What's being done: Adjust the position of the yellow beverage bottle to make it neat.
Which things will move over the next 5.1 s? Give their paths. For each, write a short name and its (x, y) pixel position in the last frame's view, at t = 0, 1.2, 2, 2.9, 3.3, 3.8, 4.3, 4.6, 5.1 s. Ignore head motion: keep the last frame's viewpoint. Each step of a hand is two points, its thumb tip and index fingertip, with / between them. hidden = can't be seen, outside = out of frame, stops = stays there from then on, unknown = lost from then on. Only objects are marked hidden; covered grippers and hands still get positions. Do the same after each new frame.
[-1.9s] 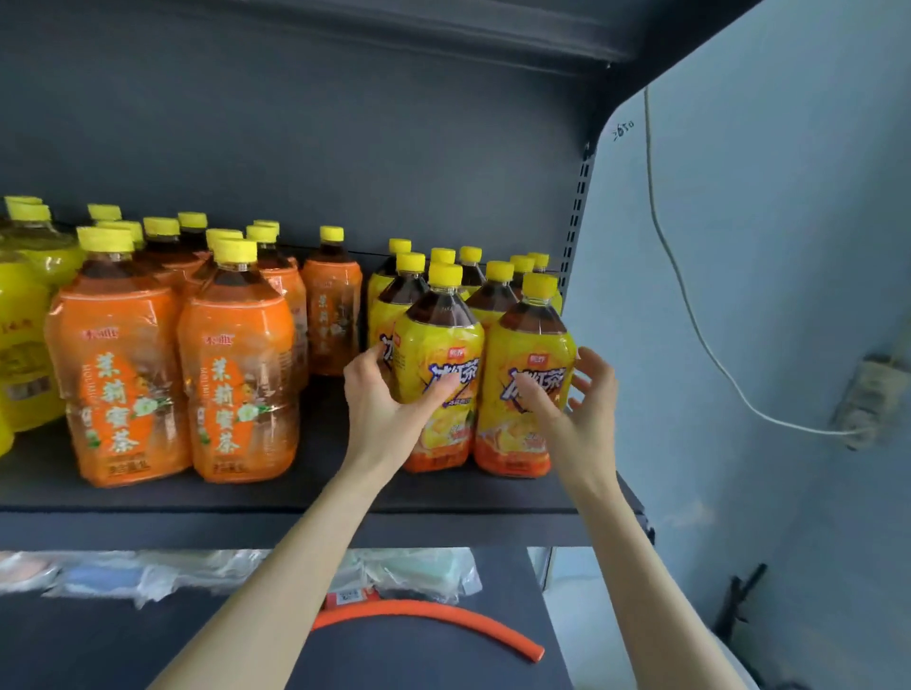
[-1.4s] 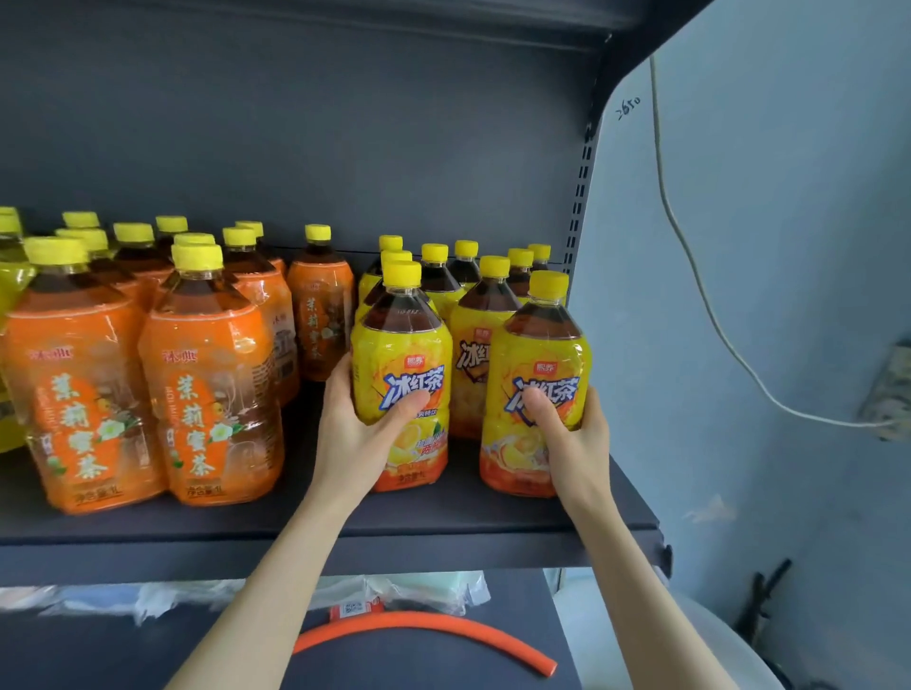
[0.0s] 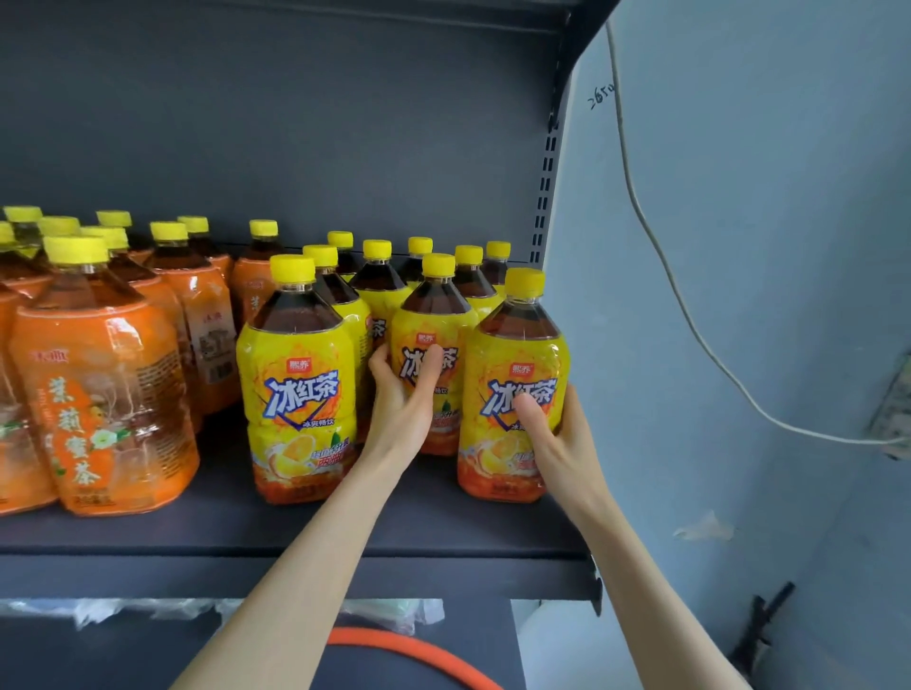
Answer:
yellow iced tea bottle: (512, 391) (365, 387) (359, 383) stops
yellow iced tea bottle: (431, 356) (439, 358) (533, 372) (567, 373) (568, 374) (534, 372) (501, 367) stops
yellow iced tea bottle: (477, 294) (477, 294) (477, 294) (487, 338) (496, 339) (475, 306) stops
left hand: (437, 346)/(399, 330) (387, 401)/(305, 341) (465, 343)/(438, 324) (490, 324)/(448, 317) (495, 324)/(463, 321) (465, 310)/(476, 317) (454, 319)/(484, 324) (461, 322)/(495, 328) (464, 319)/(482, 320)
right hand: (514, 396)/(519, 374) (440, 357)/(491, 330) (538, 370)/(555, 338) (569, 380)/(577, 346) (568, 379)/(578, 346) (533, 381)/(547, 346) (511, 354)/(537, 318) (520, 346)/(504, 334) (517, 343)/(507, 333)

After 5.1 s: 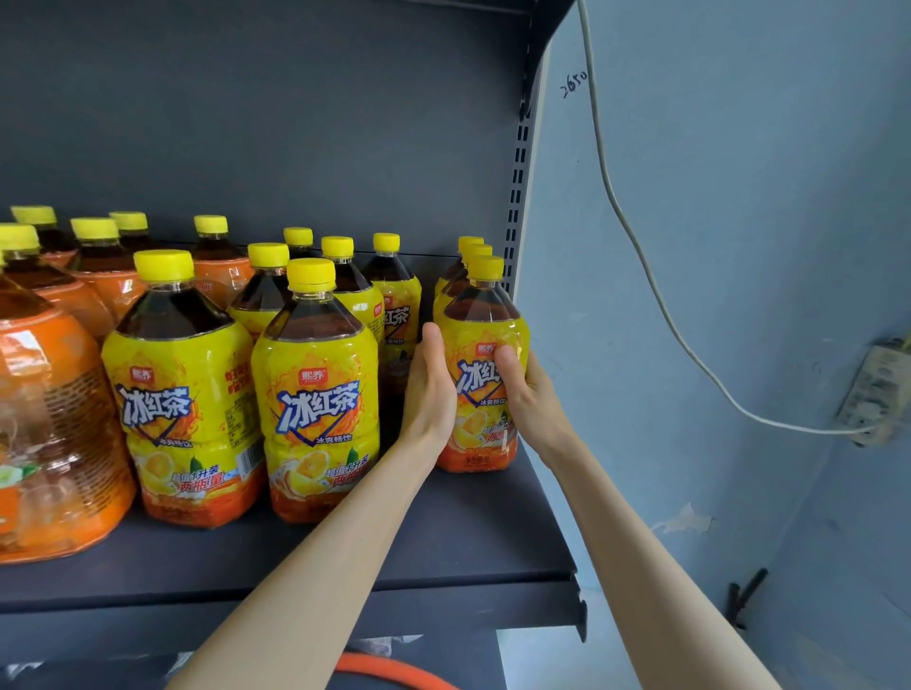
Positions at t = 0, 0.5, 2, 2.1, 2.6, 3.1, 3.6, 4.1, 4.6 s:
yellow iced tea bottle: (316, 396) (316, 396) (483, 415) stops
yellow iced tea bottle: (480, 370) (455, 346) stops
yellow iced tea bottle: (360, 303) (360, 303) (360, 303) (360, 303) (360, 303) (370, 341) (388, 345) (386, 338) (388, 337)
left hand: (433, 322)/(454, 321) (447, 387)/(434, 364) (363, 398)/(324, 361) (354, 389)/(316, 360) (361, 354)/(338, 318) (371, 261)/(333, 242) (408, 317)/(344, 287) (400, 332)/(367, 315) (401, 330)/(364, 315)
right hand: (491, 347)/(481, 335) (496, 367)/(523, 332) (488, 418)/(513, 393) stops

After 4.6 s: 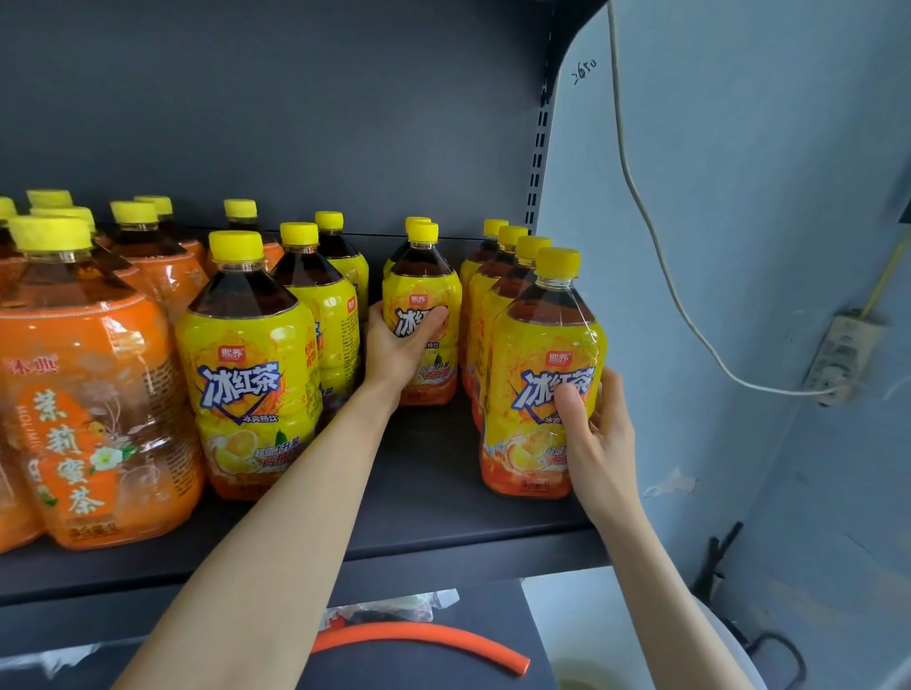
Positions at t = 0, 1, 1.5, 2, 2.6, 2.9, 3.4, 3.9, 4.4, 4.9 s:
yellow iced tea bottle: (249, 373) (249, 373) (249, 373) (249, 373) (249, 373) (249, 373) (249, 373) (251, 373) (369, 396) (429, 388)
yellow iced tea bottle: (542, 380) (428, 372) (434, 350) (433, 345) (431, 344) (430, 344) (402, 328) stops
yellow iced tea bottle: (501, 310) (501, 310) (526, 344) stops
yellow iced tea bottle: (327, 317) (327, 317) (327, 317) (327, 317) (327, 317) (327, 317) (327, 317) (327, 317) (327, 317) (315, 334)
yellow iced tea bottle: (423, 317) (399, 284) stops
left hand: (442, 310)/(398, 297) (435, 353)/(392, 315) (467, 355)/(396, 304) (456, 345)/(399, 302) (451, 346)/(398, 302) (453, 345)/(398, 301) (399, 394)/(367, 365) (236, 448)/(196, 400) (337, 453)/(328, 404) (334, 343)/(257, 328)
right hand: (558, 382)/(565, 358) (454, 378)/(460, 370) (503, 364)/(570, 313) (503, 363)/(571, 313) (504, 363)/(572, 313) (502, 361)/(570, 313) (495, 380)/(521, 345) (245, 389)/(306, 332) (367, 404)/(395, 361) (434, 380)/(455, 355)

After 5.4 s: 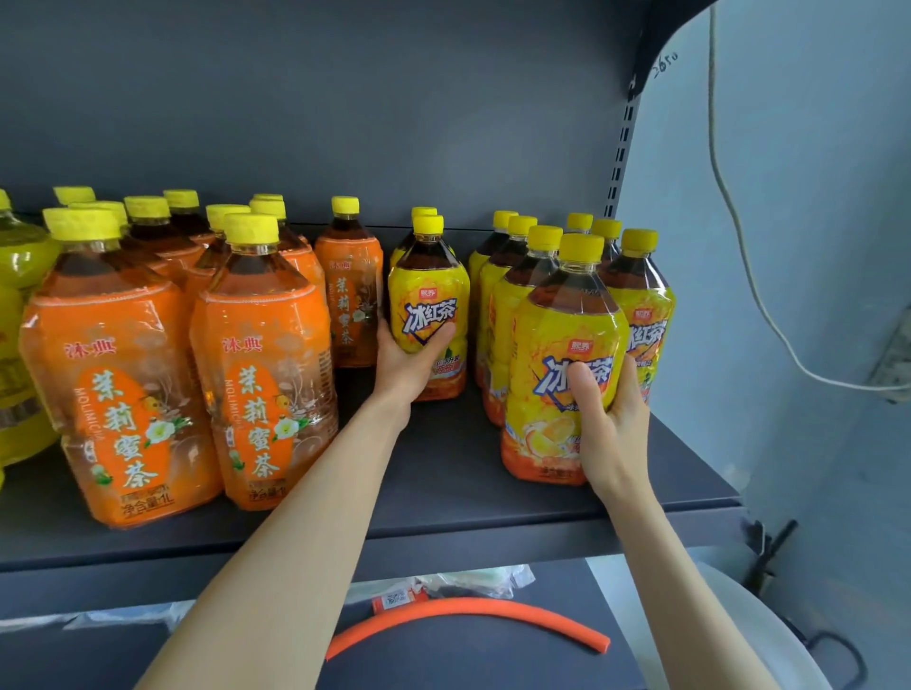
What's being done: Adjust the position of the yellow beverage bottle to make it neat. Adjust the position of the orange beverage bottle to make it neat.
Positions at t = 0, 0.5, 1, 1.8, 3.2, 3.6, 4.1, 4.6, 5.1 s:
yellow iced tea bottle: (564, 367) (565, 364) (565, 364) (565, 364) (444, 333) stops
yellow iced tea bottle: (515, 313) (515, 313) (515, 313) (515, 313) (533, 333) stops
yellow iced tea bottle: (428, 310) (433, 305) (434, 307) (436, 307) (413, 270) stops
left hand: (452, 323)/(396, 309) (450, 320)/(418, 309) (452, 323)/(416, 314) (454, 321)/(394, 315) (469, 325)/(409, 291) (463, 325)/(411, 294) (464, 324)/(410, 297) (449, 349)/(408, 318) (180, 437)/(164, 425)
right hand: (574, 356)/(582, 335) (574, 359)/(582, 335) (573, 360)/(581, 336) (577, 364)/(582, 347) (515, 370)/(552, 295) (514, 369)/(551, 294) (513, 367)/(550, 294) (503, 374)/(512, 334) (293, 402)/(333, 356)

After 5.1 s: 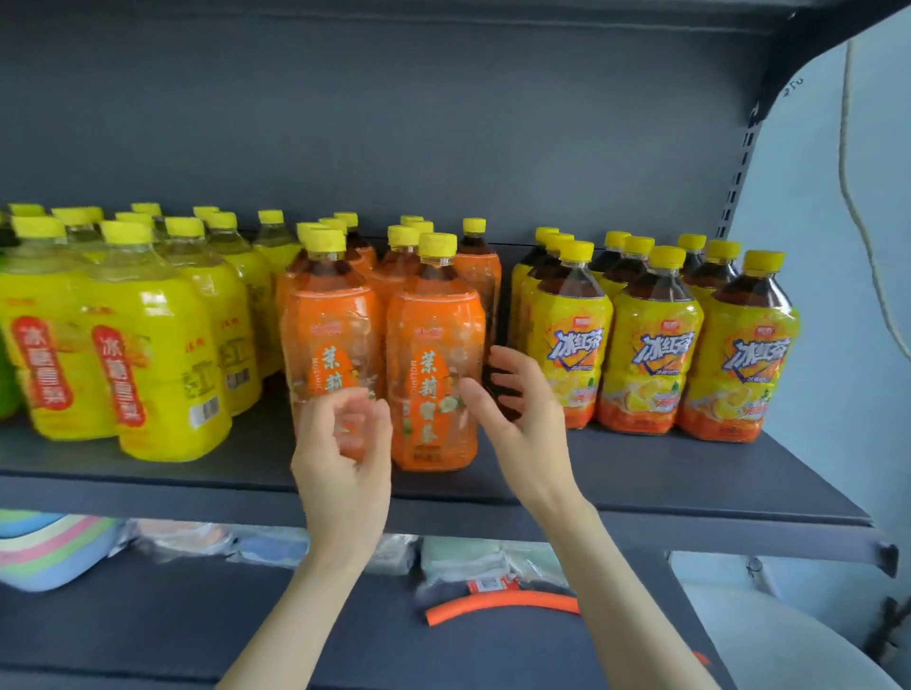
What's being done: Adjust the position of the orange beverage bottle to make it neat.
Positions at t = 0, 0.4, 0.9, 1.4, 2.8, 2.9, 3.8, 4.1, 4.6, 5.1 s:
orange jasmine tea bottle: (332, 349) (330, 350) (297, 344) (291, 349) stops
orange jasmine tea bottle: (436, 359) (435, 357) (465, 358) (495, 364) (554, 366) (554, 365) (554, 365) (554, 364) (555, 364) (508, 361)
orange jasmine tea bottle: (391, 285) (391, 285) (391, 285) (387, 317) (460, 320) (460, 320) (467, 309) (470, 308) (470, 309) (452, 266)
left hand: (387, 399)/(369, 390) (367, 381)/(290, 328) (326, 373)/(257, 323) (423, 369)/(381, 323) (474, 329)/(428, 318) (475, 330)/(431, 318) (464, 332)/(432, 300) (466, 331)/(436, 300) (466, 329)/(434, 296) (427, 303)/(455, 309)
right hand: (461, 382)/(484, 350) (395, 379)/(464, 342) (423, 372)/(502, 343) (470, 375)/(528, 351) (539, 378)/(583, 352) (539, 379)/(583, 352) (540, 379)/(583, 349) (540, 379)/(582, 349) (540, 379)/(582, 348) (486, 374)/(546, 346)

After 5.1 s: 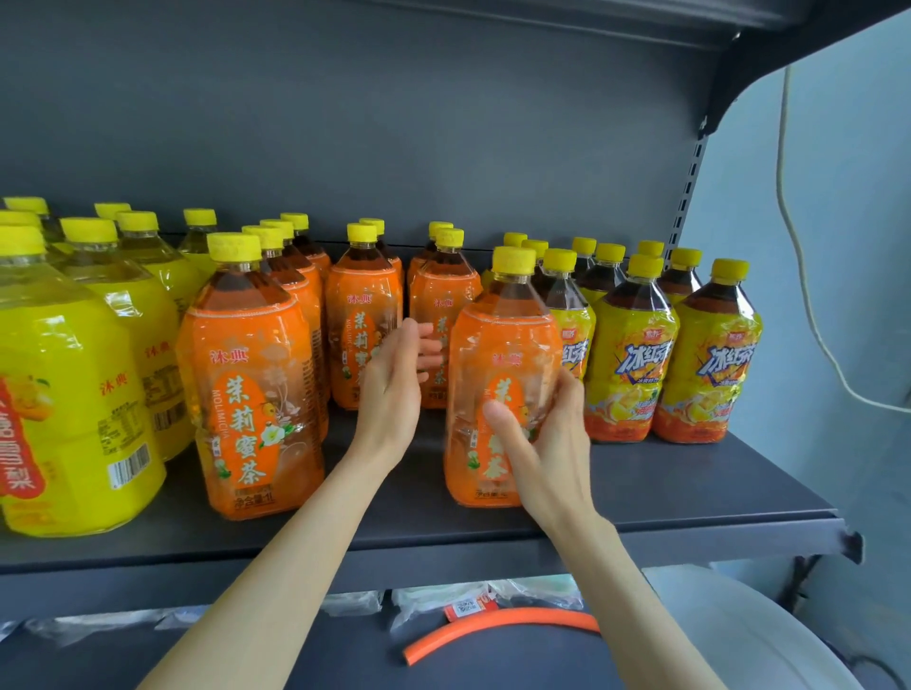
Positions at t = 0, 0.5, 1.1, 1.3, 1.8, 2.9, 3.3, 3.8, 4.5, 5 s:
orange jasmine tea bottle: (251, 384) (251, 384) (251, 384) (251, 384) (251, 384) (251, 384) (251, 384) (276, 382) (352, 361) (356, 349)
orange jasmine tea bottle: (503, 381) (450, 355) (451, 345) stops
left hand: (411, 321)/(439, 325) (436, 318)/(421, 284) (428, 315)/(412, 286) (426, 315)/(414, 290) (426, 317)/(412, 293) (424, 338)/(417, 326) (250, 424)/(221, 420) (214, 415)/(231, 390) (279, 350)/(227, 317) (277, 354)/(231, 328)
right hand: (488, 401)/(538, 362) (438, 392)/(491, 336) (437, 384)/(473, 339) (435, 383)/(470, 337) (436, 385)/(464, 342) (452, 382)/(490, 334) (371, 399)/(367, 390) (266, 424)/(338, 361) (329, 409)/(403, 354) (335, 397)/(408, 343)

